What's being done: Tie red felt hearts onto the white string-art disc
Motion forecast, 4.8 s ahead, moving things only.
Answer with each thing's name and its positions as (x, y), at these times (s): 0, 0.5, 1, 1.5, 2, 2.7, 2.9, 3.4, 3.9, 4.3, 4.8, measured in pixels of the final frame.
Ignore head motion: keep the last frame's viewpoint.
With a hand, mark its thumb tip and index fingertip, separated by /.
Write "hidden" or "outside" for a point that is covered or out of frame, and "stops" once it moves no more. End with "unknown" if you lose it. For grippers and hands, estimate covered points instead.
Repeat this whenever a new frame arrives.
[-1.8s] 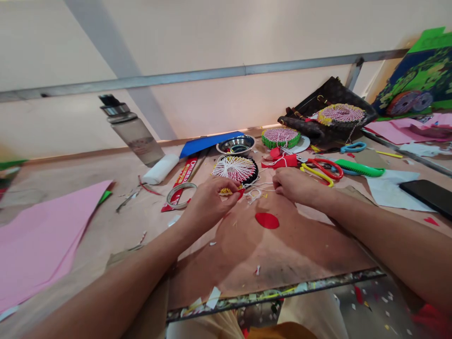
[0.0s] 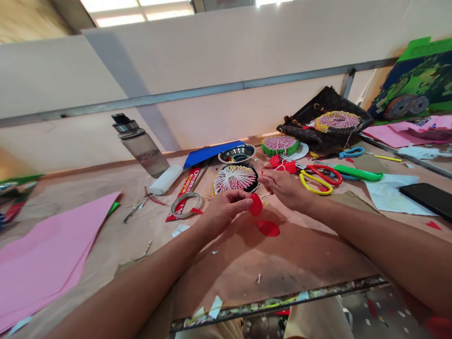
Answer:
red felt heart: (256, 204) (254, 201) (252, 202) (250, 202) (249, 202) (251, 200) (252, 203) (248, 199) stops
tangled white string bundle: (307, 193) (307, 193) (307, 193) (307, 193) (307, 193) (307, 193) (307, 193) (297, 193) (298, 201) (303, 192) (303, 192)
left hand: (255, 202)/(253, 202) (252, 199)/(250, 200) (252, 199)/(251, 198) (253, 199)/(250, 200) (252, 199)/(254, 196) (256, 200)/(252, 200) (256, 203)/(254, 202) (251, 200)/(249, 198) (249, 199)/(247, 196) (248, 197)/(245, 194) (251, 199)/(249, 196)
right hand: (258, 178)/(264, 190) (256, 191)/(256, 193) (256, 201)/(257, 201) (255, 196)/(253, 197) (253, 196)/(253, 198) (255, 193)/(261, 200) (256, 190)/(267, 201) (277, 165)/(278, 169) (281, 195)/(286, 196) (267, 179)/(266, 174) (252, 191)/(252, 192)

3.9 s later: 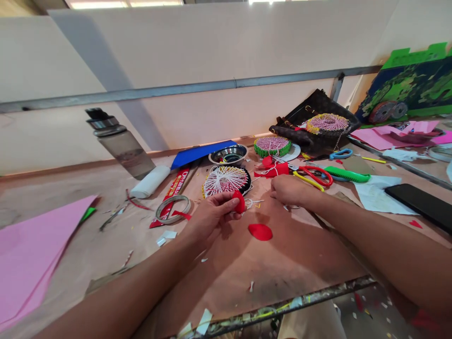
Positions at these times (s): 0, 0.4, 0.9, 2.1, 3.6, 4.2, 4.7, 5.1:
red felt heart: (239, 202) (238, 201) (240, 202) (235, 205) (229, 201) stops
white string strand: (251, 203) (248, 203) (250, 202) (246, 204) (243, 204) stops
tangled white string bundle: (291, 203) (294, 194) stops
left hand: (241, 202)/(239, 199) (240, 201)/(237, 198) (243, 203)/(241, 199) (241, 197)/(240, 200) (233, 194)/(232, 195) stops
right hand: (273, 198)/(278, 199) (259, 181)/(258, 176) (244, 194)/(244, 195) (249, 184)/(244, 187) (252, 199)/(244, 200) (251, 203)/(246, 204) (251, 207)/(253, 213) (252, 206)/(248, 208)

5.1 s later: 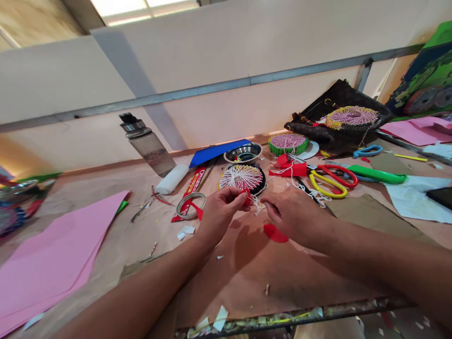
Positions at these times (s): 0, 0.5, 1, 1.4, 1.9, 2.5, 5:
red felt heart: (246, 200) (248, 201) (247, 196) (250, 198) (254, 200) hidden (258, 226)
left hand: (250, 193)/(248, 198) (252, 198)/(248, 202) (248, 196)/(249, 196) (256, 209)/(259, 209) (255, 205)/(257, 206) (254, 209)/(256, 210) (267, 212)/(259, 208)
right hand: (267, 205)/(264, 207) (267, 208)/(265, 210) (282, 199)/(285, 201) (260, 206)/(254, 207) (267, 206)/(262, 207) (262, 201)/(260, 199) unknown

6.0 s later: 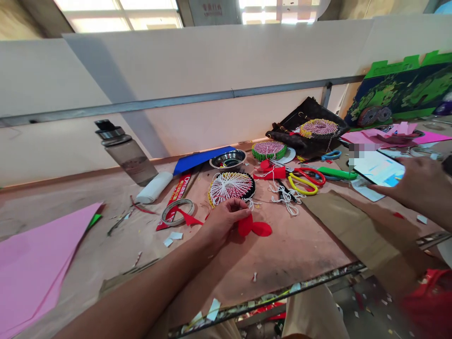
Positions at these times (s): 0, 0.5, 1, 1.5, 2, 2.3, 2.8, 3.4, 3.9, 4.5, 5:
red felt heart: (244, 225) (246, 225) (243, 224) (231, 209) (244, 210) (244, 206) (237, 213) (246, 226) (253, 224) (251, 222) (251, 221)
white string strand: (251, 203) (251, 203) (250, 204) (235, 193) (240, 201) (242, 201) (243, 208) (245, 210) (245, 212) (245, 208) (243, 208)
black smartphone: hidden (359, 168) (381, 184) (373, 185) stops
left hand: (254, 211)/(246, 208) (254, 211)/(246, 208) (253, 210)/(245, 206) (236, 198)/(231, 193) (241, 203)/(239, 202) (243, 202)/(242, 204) (238, 203)/(238, 209) (242, 214)/(239, 219) (246, 214)/(242, 218) (245, 213)/(243, 216) (245, 211)/(238, 217)

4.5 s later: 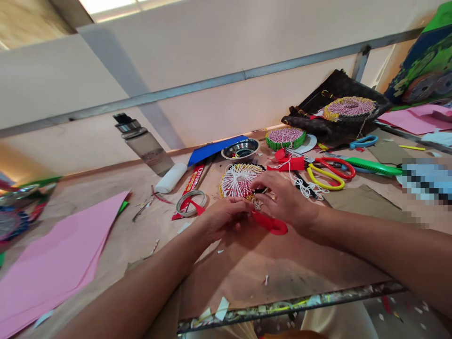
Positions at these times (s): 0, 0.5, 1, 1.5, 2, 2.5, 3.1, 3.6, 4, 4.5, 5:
left hand: (256, 209)/(255, 211) (256, 207)/(249, 213) (257, 207)/(249, 211) (258, 209)/(251, 212) (255, 208)/(253, 212) (254, 205)/(258, 208) (259, 202)/(254, 205) (259, 200)/(258, 202) (259, 200)/(259, 203) (259, 197)/(255, 199) (255, 196)/(251, 197)
right hand: (258, 198)/(252, 193) (258, 205)/(256, 206) (258, 206)/(256, 207) (257, 209)/(258, 209) (258, 206)/(256, 208) (262, 204)/(254, 207) (262, 202)/(258, 200) (257, 204)/(257, 203) (260, 205)/(261, 202) (265, 205)/(261, 205) (264, 204)/(261, 206)

